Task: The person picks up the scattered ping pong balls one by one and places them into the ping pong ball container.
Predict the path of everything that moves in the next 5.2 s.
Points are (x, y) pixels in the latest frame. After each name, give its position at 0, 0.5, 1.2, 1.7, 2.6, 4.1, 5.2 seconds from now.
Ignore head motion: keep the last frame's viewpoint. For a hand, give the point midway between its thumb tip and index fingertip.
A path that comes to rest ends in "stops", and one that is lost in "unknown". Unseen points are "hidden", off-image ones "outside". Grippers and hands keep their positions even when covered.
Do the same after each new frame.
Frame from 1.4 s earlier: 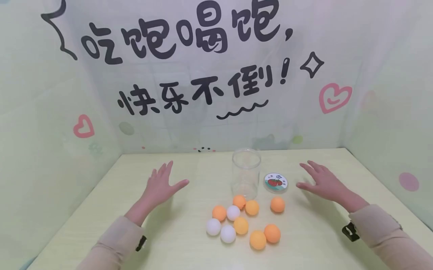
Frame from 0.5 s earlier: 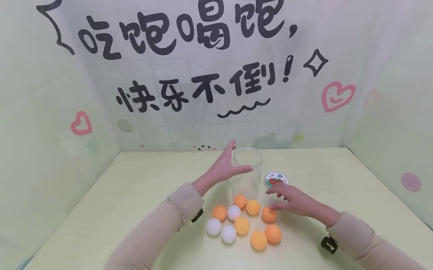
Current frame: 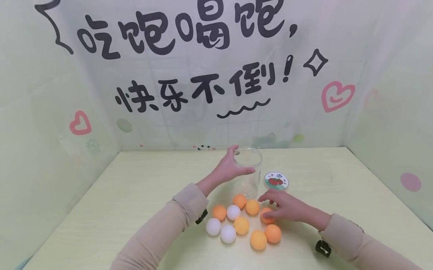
orange ping pong ball: (267, 216) (268, 215) (273, 193) (273, 164) (251, 157) (247, 182) (247, 182)
orange ping pong ball: (273, 234) (273, 234) (273, 234) (273, 234) (273, 234) (272, 234) (274, 216)
right hand: (255, 208) (258, 212) (265, 193) (264, 165) (242, 158) (263, 233) (265, 219)

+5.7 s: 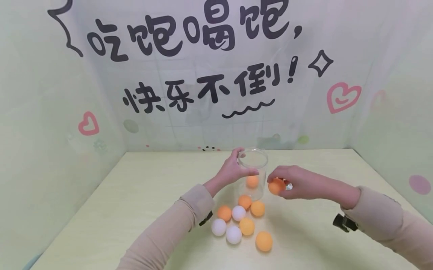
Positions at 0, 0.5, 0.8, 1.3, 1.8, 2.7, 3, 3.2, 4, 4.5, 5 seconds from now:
orange ping pong ball: (276, 186) (267, 164) (262, 156) (256, 159) (255, 161) (246, 188) stops
yellow-orange ping pong ball: (264, 241) (264, 241) (264, 241) (264, 241) (264, 241) (264, 241) (264, 241) (264, 243) (267, 240) (269, 214) (272, 180)
right hand: (268, 189) (260, 167) (254, 158) (249, 159) (247, 162) (253, 162) (253, 216) (256, 245) (260, 244) (261, 218) (265, 183)

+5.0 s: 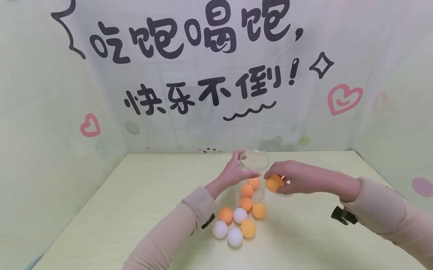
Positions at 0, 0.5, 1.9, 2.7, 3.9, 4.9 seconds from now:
yellow-orange ping pong ball: (274, 183) (269, 162) (258, 188) stops
yellow-orange ping pong ball: (260, 211) (260, 211) (260, 211) (260, 211) (265, 216) (270, 209)
right hand: (266, 186) (261, 164) (251, 161) (269, 188) (257, 220) (261, 213)

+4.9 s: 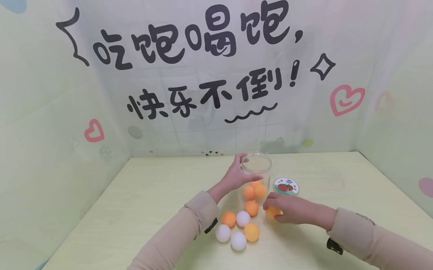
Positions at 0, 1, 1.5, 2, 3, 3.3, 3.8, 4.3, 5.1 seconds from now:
yellow-orange ping pong ball: (273, 211) (279, 180) (272, 158) (262, 158) hidden hidden hidden hidden hidden
yellow-orange ping pong ball: (251, 232) (251, 232) (251, 232) (251, 232) (251, 232) (251, 232) (251, 232) (252, 233) (261, 237)
right hand: (265, 214) (269, 182) (263, 160) (253, 159) (254, 162) (257, 170) (257, 203) (251, 234) (254, 240)

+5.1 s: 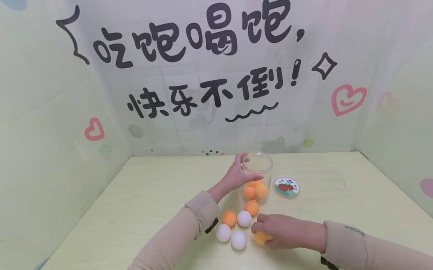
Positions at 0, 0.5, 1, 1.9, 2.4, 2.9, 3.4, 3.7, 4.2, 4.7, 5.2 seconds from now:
yellow-orange ping pong ball: (262, 236) (265, 230) (266, 218) (270, 183) (268, 163) (267, 154) (262, 164) (265, 179) stops
right hand: (255, 240) (257, 233) (259, 221) (262, 186) (261, 164) (259, 155) (256, 156) (258, 157) (263, 163) (264, 202) (250, 209)

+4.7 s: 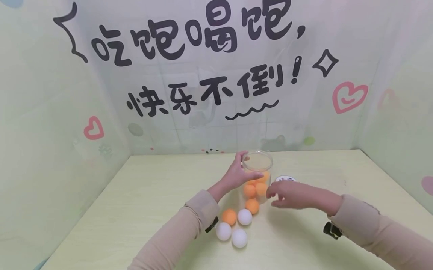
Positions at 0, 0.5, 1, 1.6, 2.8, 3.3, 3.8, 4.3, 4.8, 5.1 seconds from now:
orange ping pong ball: (252, 206) (252, 206) (256, 207) (263, 203) (261, 159) (255, 185) stops
left hand: (248, 162) (248, 162) (248, 162) (248, 162) (248, 162) (248, 162) (248, 162) (248, 162) (247, 163) (241, 190)
right hand: (264, 201) (250, 208) (250, 208) (256, 203) (260, 158) (261, 160) (257, 166) stops

